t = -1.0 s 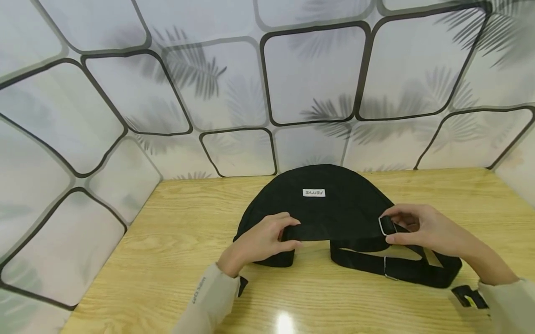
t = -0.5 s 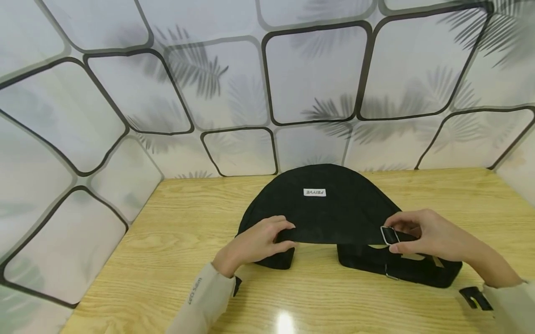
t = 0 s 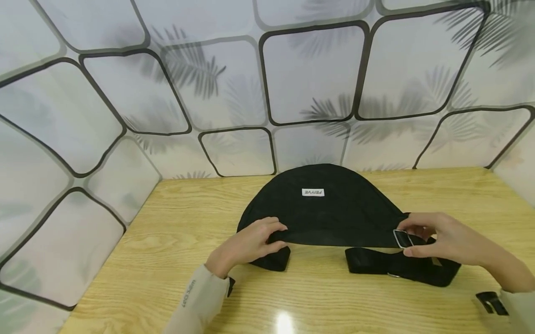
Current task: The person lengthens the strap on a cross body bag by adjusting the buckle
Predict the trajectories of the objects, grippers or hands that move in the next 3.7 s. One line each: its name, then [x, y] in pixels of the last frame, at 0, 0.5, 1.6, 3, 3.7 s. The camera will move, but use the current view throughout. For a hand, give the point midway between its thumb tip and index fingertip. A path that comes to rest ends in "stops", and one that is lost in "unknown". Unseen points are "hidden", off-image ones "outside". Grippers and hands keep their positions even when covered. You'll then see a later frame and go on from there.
black crossbody bag strap with metal buckle: [353, 238] [355, 245] [379, 245] [374, 243] [373, 251]
left hand: [286, 239] [286, 242] [354, 237] [358, 248] [325, 251]
right hand: [401, 240] [409, 246] [437, 257] [444, 254] [444, 249]

